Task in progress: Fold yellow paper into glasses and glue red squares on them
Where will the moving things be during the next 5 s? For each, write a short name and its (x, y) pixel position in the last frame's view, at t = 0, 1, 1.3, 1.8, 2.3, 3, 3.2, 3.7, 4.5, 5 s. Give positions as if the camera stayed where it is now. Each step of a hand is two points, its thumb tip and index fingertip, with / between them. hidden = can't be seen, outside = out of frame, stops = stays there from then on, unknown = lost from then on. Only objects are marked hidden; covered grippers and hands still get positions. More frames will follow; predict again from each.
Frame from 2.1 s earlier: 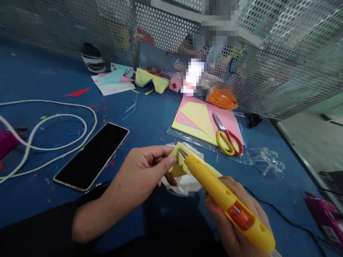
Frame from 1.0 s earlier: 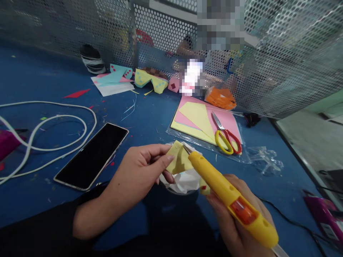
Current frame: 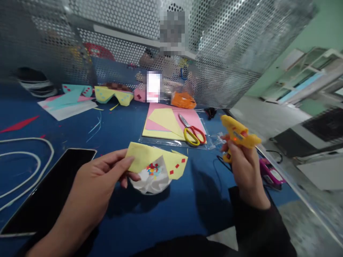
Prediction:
yellow hot glue gun: (238, 134) (227, 141) stops
yellow paper glasses with red squares: (158, 157) (125, 131) (123, 134) (126, 135) (125, 135) (128, 136) stops
left hand: (138, 156)/(138, 152) (101, 144)/(99, 139) (101, 144)/(102, 139) (104, 144)/(106, 140) (104, 142)/(106, 140) (107, 142)/(109, 140) (109, 142)/(110, 142) (107, 142)/(109, 141) (106, 143)/(108, 141) (109, 144)/(111, 141)
right hand: (228, 139)/(222, 138) (183, 164)/(178, 163) (159, 164)/(163, 170) (162, 166)/(163, 170) (158, 164)/(155, 167) (153, 169)/(154, 171) (156, 164)/(157, 169) (163, 163)/(163, 170) (156, 164)/(154, 170) (158, 168)/(157, 173)

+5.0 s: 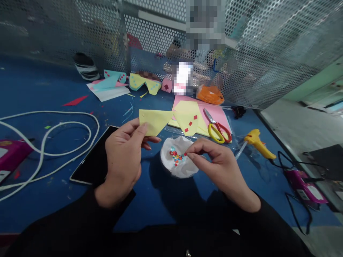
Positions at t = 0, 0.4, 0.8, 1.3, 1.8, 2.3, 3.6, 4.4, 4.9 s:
yellow paper glasses with red squares: (168, 119) (189, 141) (189, 155) (190, 150) (190, 147) (185, 143) (188, 143) (189, 149) (183, 152)
small red paper square: (185, 153) hidden hidden hidden hidden hidden (185, 153) (193, 150) (188, 155)
left hand: (151, 122)/(152, 120) (172, 136)/(174, 132) (183, 148)/(188, 145) (182, 148)/(175, 131) (184, 152)/(186, 158) (186, 152)/(190, 155) (185, 152)/(186, 157) (185, 154)/(176, 168) (180, 148)/(180, 142)
right hand: (190, 153)/(189, 157) (213, 152)/(211, 158) (195, 152)/(193, 156) (199, 148)/(198, 154) (198, 147)/(196, 150) (194, 152)/(191, 152) (192, 151)/(191, 152) (198, 148)/(197, 153) (193, 151)/(192, 156)

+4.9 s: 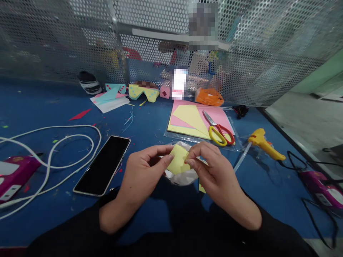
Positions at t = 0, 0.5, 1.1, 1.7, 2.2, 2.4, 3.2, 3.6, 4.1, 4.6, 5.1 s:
yellow paper glasses with red squares: (180, 159) (178, 163) (177, 166) (177, 166) (177, 166) (181, 162) (181, 165) stops
small red paper square: (185, 161) (181, 155) (176, 156) (176, 156) (176, 153) (176, 152) hidden hidden (177, 155) stops
left hand: (176, 155)/(176, 149) (179, 158)/(179, 151) (179, 158)/(179, 152) (179, 158)/(179, 154) (179, 157)/(178, 157) (179, 154)/(176, 154) (180, 153)/(178, 155) (181, 155)/(178, 161) (181, 159)/(182, 155) (180, 157)/(182, 156) (180, 157)/(181, 159)
right hand: (190, 158)/(189, 163) (186, 152)/(186, 157) (182, 152)/(183, 155) (183, 152)/(182, 155) (182, 153)/(183, 156) (190, 149)/(189, 148) (187, 155)/(187, 152) (185, 158)/(185, 156) stops

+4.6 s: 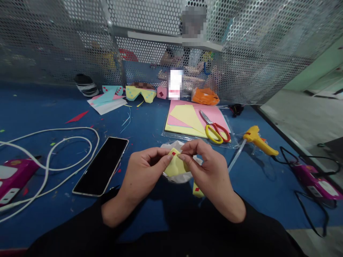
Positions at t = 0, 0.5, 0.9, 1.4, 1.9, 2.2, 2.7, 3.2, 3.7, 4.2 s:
yellow hot glue gun: (257, 138) (257, 138) (257, 138) (257, 138) (257, 138) (257, 138) (257, 138) (255, 135) (250, 135) (272, 123)
yellow paper glasses with red squares: (178, 165) (177, 165) (176, 166) (176, 167) (177, 167) (176, 168) (182, 161) (186, 155) stops
small red paper square: (174, 153) (173, 153) (173, 155) (173, 155) (173, 153) (173, 152) (174, 149) (165, 140) stops
left hand: (176, 156)/(178, 154) (176, 155)/(178, 157) (177, 156)/(177, 156) (177, 157)/(176, 158) (177, 156)/(176, 158) (177, 155)/(175, 159) (180, 156)/(178, 158) (173, 146)/(169, 149) stops
right hand: (183, 154)/(182, 152) (182, 154)/(182, 153) (182, 155)/(181, 154) (181, 157)/(181, 156) (181, 156)/(180, 156) (182, 156)/(181, 156) (187, 150)/(186, 148) (259, 141)/(257, 135) (258, 143)/(254, 138) (257, 127)/(253, 128)

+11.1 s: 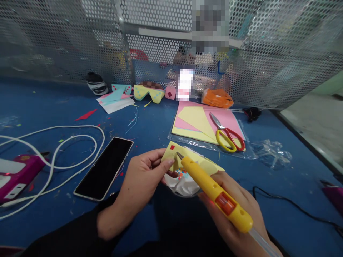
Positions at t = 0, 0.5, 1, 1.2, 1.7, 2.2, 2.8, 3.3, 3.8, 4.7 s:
yellow hot glue gun: (214, 191) (254, 175) (285, 139) (278, 143) (277, 147) (274, 156) stops
yellow paper glasses with red squares: (193, 158) (191, 158) (189, 155) (189, 154) (185, 147) (166, 132) (166, 134) stops
small red paper square: (172, 147) (169, 144) (168, 141) (166, 140) (160, 137) (140, 128) stops
left hand: (179, 158)/(179, 151) (177, 155)/(175, 149) (177, 153)/(171, 147) (175, 152)/(170, 145) (168, 147)/(167, 141) (151, 137)/(151, 134) stops
right hand: (200, 193)/(204, 191) (234, 183)/(225, 173) (280, 144)/(279, 143) (279, 151)/(278, 150) (282, 152)/(290, 146) (191, 170)/(186, 171) (184, 164)/(185, 168) (186, 164)/(185, 170) (184, 164)/(183, 166) (189, 166)/(186, 169)

